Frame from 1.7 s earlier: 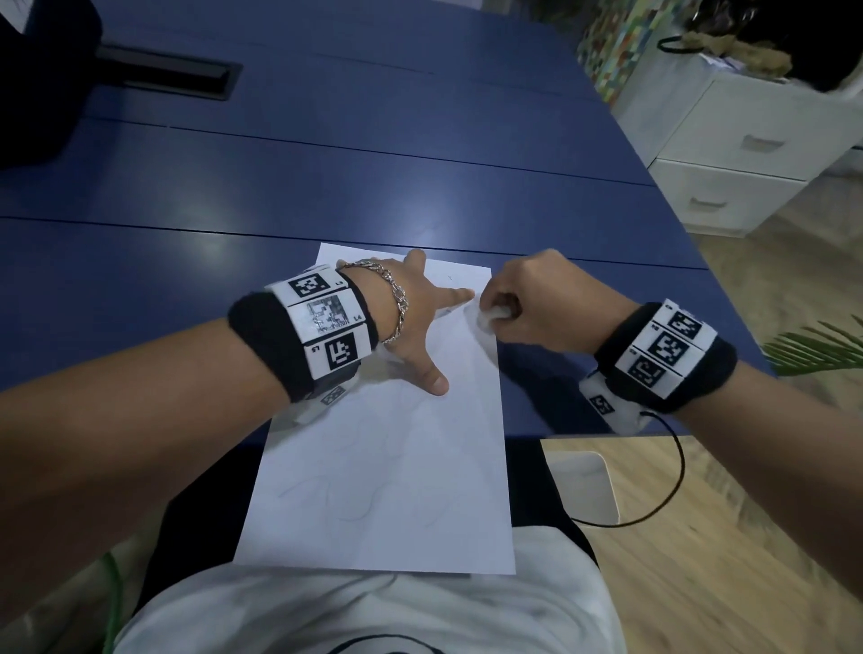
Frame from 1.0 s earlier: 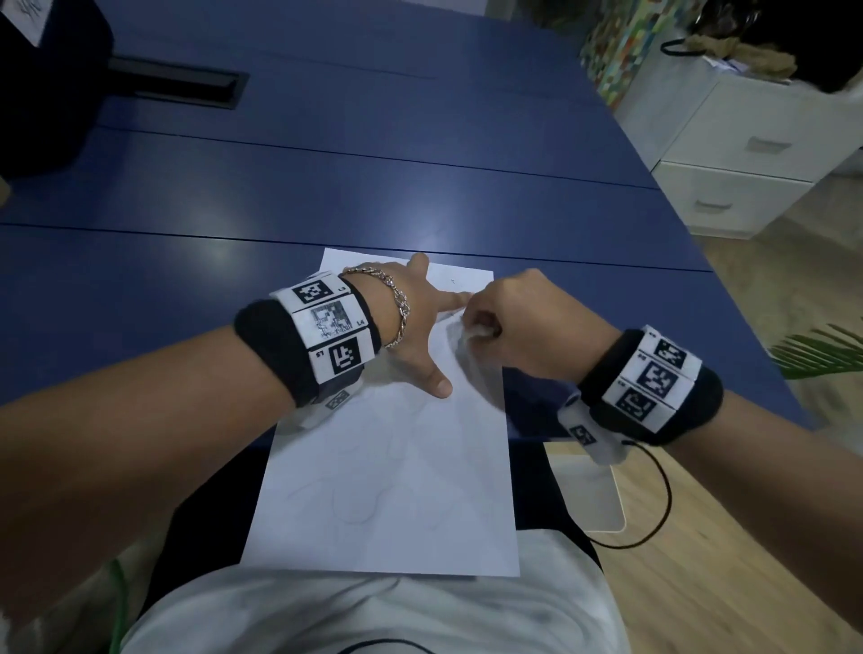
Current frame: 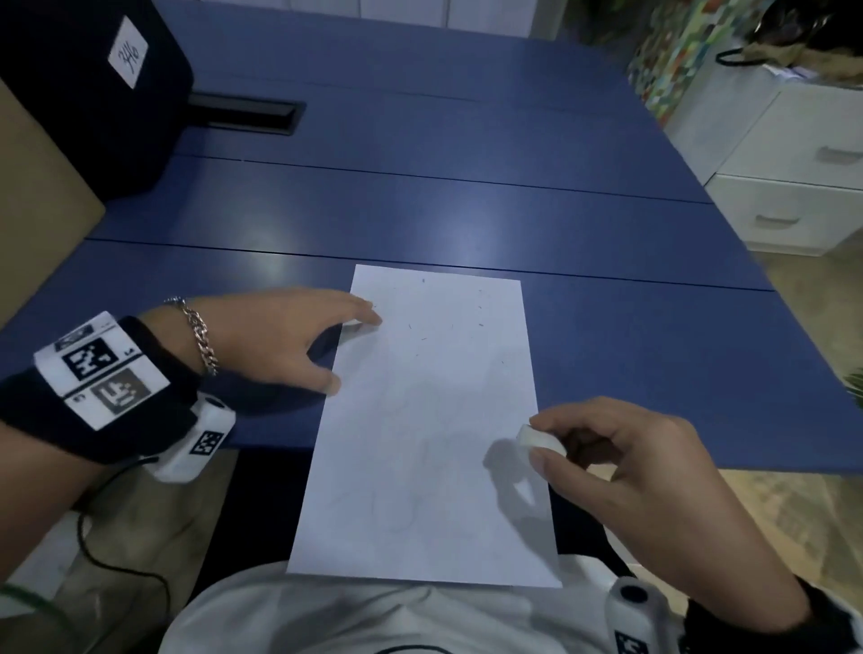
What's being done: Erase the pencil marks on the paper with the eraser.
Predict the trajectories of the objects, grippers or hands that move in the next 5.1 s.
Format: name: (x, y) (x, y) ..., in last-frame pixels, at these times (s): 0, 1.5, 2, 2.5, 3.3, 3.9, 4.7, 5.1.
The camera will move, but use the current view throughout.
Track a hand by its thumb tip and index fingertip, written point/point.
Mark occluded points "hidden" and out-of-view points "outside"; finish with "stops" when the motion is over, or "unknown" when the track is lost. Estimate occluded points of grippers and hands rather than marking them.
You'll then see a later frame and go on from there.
white sheet of paper: (431, 405) (435, 354) (433, 355) (432, 354) (450, 384) (450, 380) (449, 379) (440, 381)
small white eraser: (538, 441) (420, 372) (420, 375) (420, 363) (439, 376) (425, 365) (431, 399) (452, 376)
left hand: (344, 380)/(379, 316) (387, 380)/(398, 325) (387, 379)/(394, 323) (386, 379)/(395, 323) (405, 425)/(393, 338) (404, 419)/(390, 334) (404, 417)/(390, 331) (442, 423)/(404, 336)
right hand: (538, 462)/(534, 443) (423, 383)/(415, 383) (426, 387)/(416, 384) (424, 374)/(416, 373) (445, 386)/(433, 383) (434, 379)/(420, 370) (441, 411)/(426, 406) (455, 383)/(445, 380)

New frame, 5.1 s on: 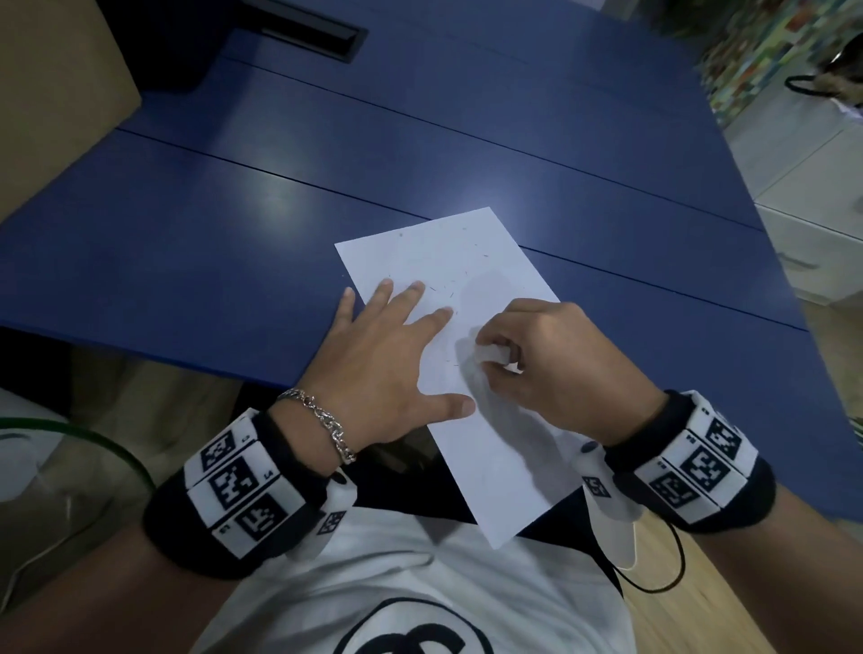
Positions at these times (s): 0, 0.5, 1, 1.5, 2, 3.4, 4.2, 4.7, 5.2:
white sheet of paper: (480, 357) (480, 357) (480, 358) (480, 356) (475, 358) (484, 368) (476, 372) (461, 383) (461, 376)
small white eraser: (494, 355) (484, 377) (504, 343) (484, 363) (529, 350) (488, 342) (544, 344) (521, 383) (501, 334)
left hand: (478, 400)/(448, 304) (478, 400)/(447, 300) (476, 407)/(452, 305) (457, 404)/(452, 310) (440, 397)/(452, 309) (471, 397)/(448, 294) (457, 390)/(457, 299) (462, 400)/(460, 310) (463, 395)/(461, 303)
right hand: (496, 362)/(485, 357) (483, 390)/(479, 387) (512, 352)/(506, 357) (485, 373)/(476, 373) (533, 354)/(527, 357) (494, 356)/(481, 352) (550, 356)/(535, 346) (531, 387)/(519, 392) (509, 346)/(492, 342)

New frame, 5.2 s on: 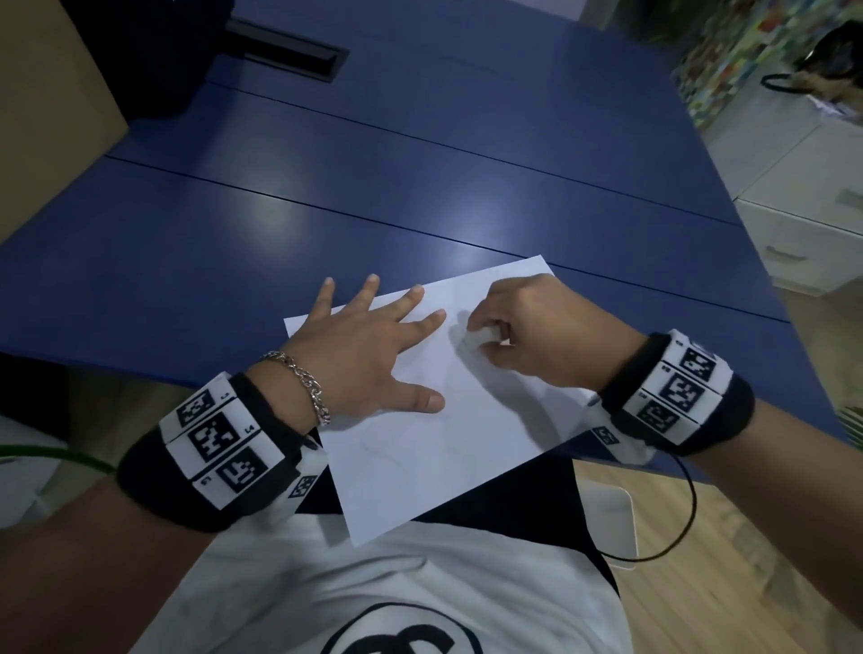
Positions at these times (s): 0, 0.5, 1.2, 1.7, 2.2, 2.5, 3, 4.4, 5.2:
white sheet of paper: (445, 379) (449, 378) (481, 368) (480, 367) (466, 355) (460, 342) (446, 358) stops
small white eraser: (483, 336) (489, 337) (493, 344) (497, 339) (541, 332) (530, 397) (506, 326) (501, 320) (514, 318)
left hand: (447, 397)/(443, 308) (453, 393)/(442, 305) (450, 391)/(446, 309) (448, 391)/(444, 309) (450, 385)/(435, 307) (445, 395)/(426, 339) (471, 390)/(469, 301) (470, 393)/(470, 303) (452, 386)/(469, 297)
right hand: (490, 347)/(475, 345) (492, 350)/(482, 345) (498, 353)/(490, 353) (499, 351)/(493, 350) (544, 339)/(539, 335) (533, 403)/(527, 403) (511, 333)/(501, 330) (506, 327)/(495, 326) (528, 322)/(516, 327)

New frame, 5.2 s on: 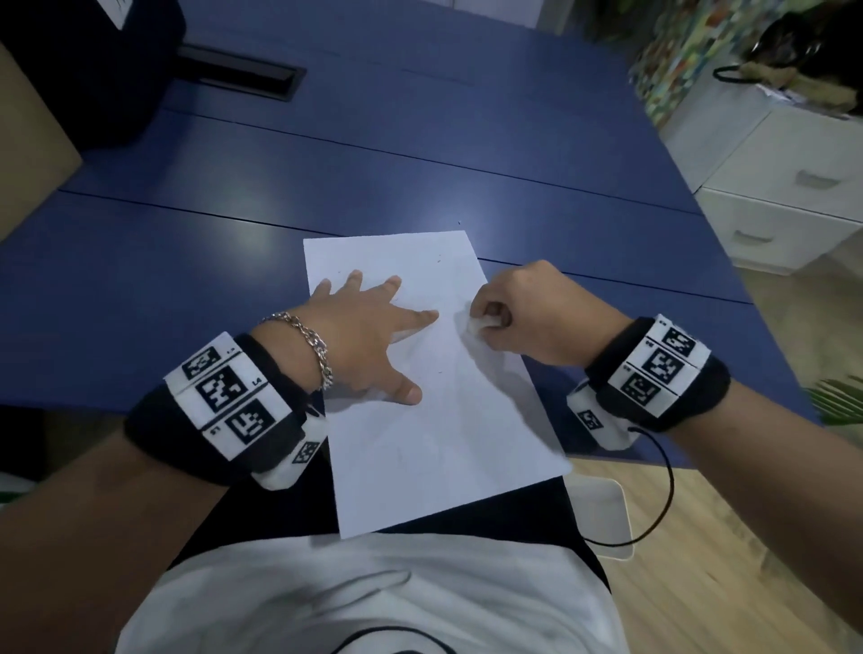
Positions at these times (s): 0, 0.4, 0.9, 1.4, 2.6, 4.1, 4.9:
white sheet of paper: (415, 361) (415, 360) (416, 359) (415, 360) (415, 358) (442, 334) (441, 333)
small white eraser: (483, 322) (477, 333) (487, 319) (484, 352) (513, 328) (460, 365) (473, 355)
left hand: (425, 395)/(438, 305) (451, 400)/(454, 301) (448, 400)/(458, 302) (451, 396)/(470, 299) (447, 405)/(473, 302) (396, 386)/(453, 322) (396, 388)/(452, 322)
right hand: (497, 326)/(485, 331) (486, 340)/(476, 339) (496, 323)/(486, 326) (495, 358)/(482, 361) (526, 333)/(525, 340) (463, 379)/(467, 376) (480, 361)/(480, 371)

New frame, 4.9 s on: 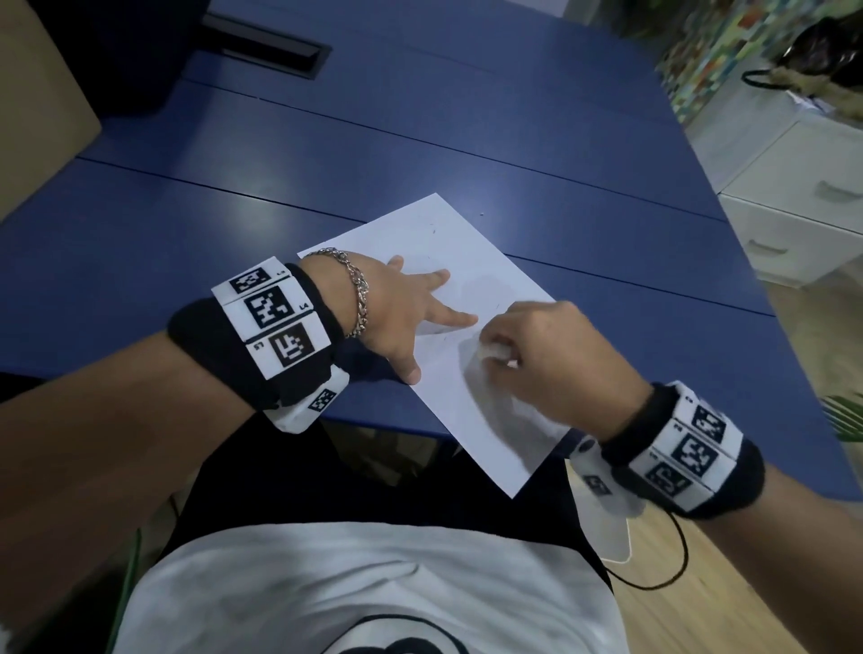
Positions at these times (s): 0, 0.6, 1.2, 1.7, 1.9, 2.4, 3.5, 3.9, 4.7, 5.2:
white sheet of paper: (461, 328) (463, 327) (463, 329) (463, 329) (463, 329) (462, 328) (462, 330) (463, 330) (452, 349) (447, 351)
small white eraser: (495, 352) (517, 353) (495, 391) (518, 332) (491, 356) (527, 337) (542, 337) (528, 327) (558, 372) (534, 358)
left hand: (413, 381)/(472, 317) (413, 381)/(479, 315) (412, 379)/(490, 314) (411, 379)/(489, 313) (413, 378)/(489, 313) (411, 378)/(492, 313) (411, 375)/(494, 314) (411, 376)/(493, 313) (412, 380)/(481, 328) (434, 396)/(508, 306)
right hand: (501, 359)/(502, 369) (524, 364)/(528, 370) (500, 407)/(517, 414) (524, 345)/(526, 348) (499, 370)/(511, 374) (535, 349)/(540, 356) (551, 350)/(560, 354) (534, 339)/(546, 340) (566, 381)/(572, 388) (540, 366)/(542, 373)

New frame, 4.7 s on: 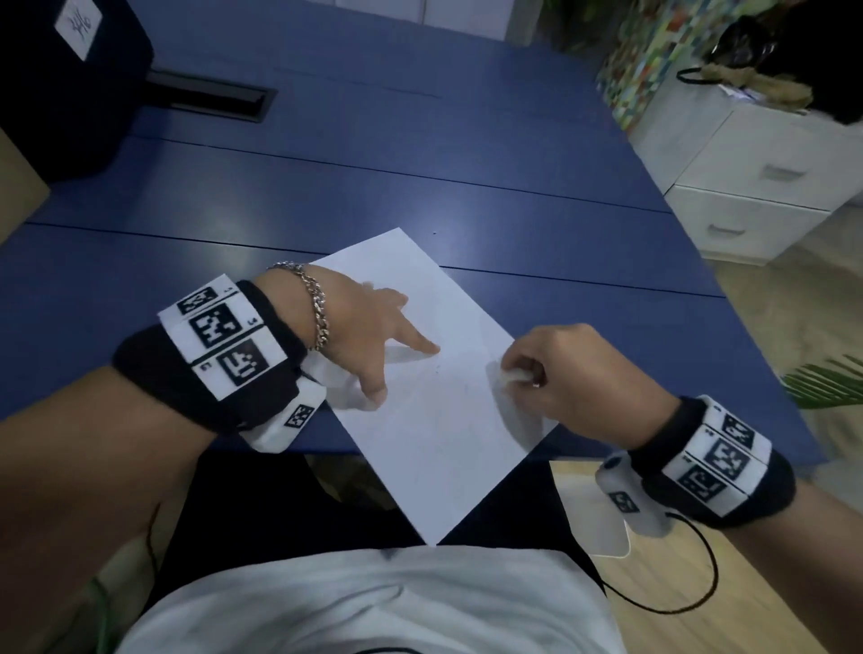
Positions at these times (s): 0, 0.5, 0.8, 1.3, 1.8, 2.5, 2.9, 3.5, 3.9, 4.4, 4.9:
small white eraser: (516, 376) (492, 366) (514, 354) (508, 368) (496, 361) (509, 346) (515, 337) (498, 352) (517, 354) (557, 373) (528, 373)
left hand: (375, 402)/(440, 343) (399, 414)/(465, 318) (403, 414)/(466, 316) (403, 414)/(467, 313) (399, 414)/(471, 313) (439, 422)/(484, 316) (441, 421)/(485, 314) (438, 418)/(483, 312) (439, 419)/(484, 311) (425, 412)/(484, 310) (476, 432)/(509, 334)
right hand: (525, 384)/(530, 390) (498, 373)/(500, 379) (522, 360)/(527, 367) (518, 373)/(527, 385) (507, 371)/(518, 375) (514, 354)/(517, 358) (520, 343)/(523, 352) (508, 360)/(520, 365) (527, 358)/(538, 366) (557, 379)/(555, 380) (530, 378)/(537, 386)

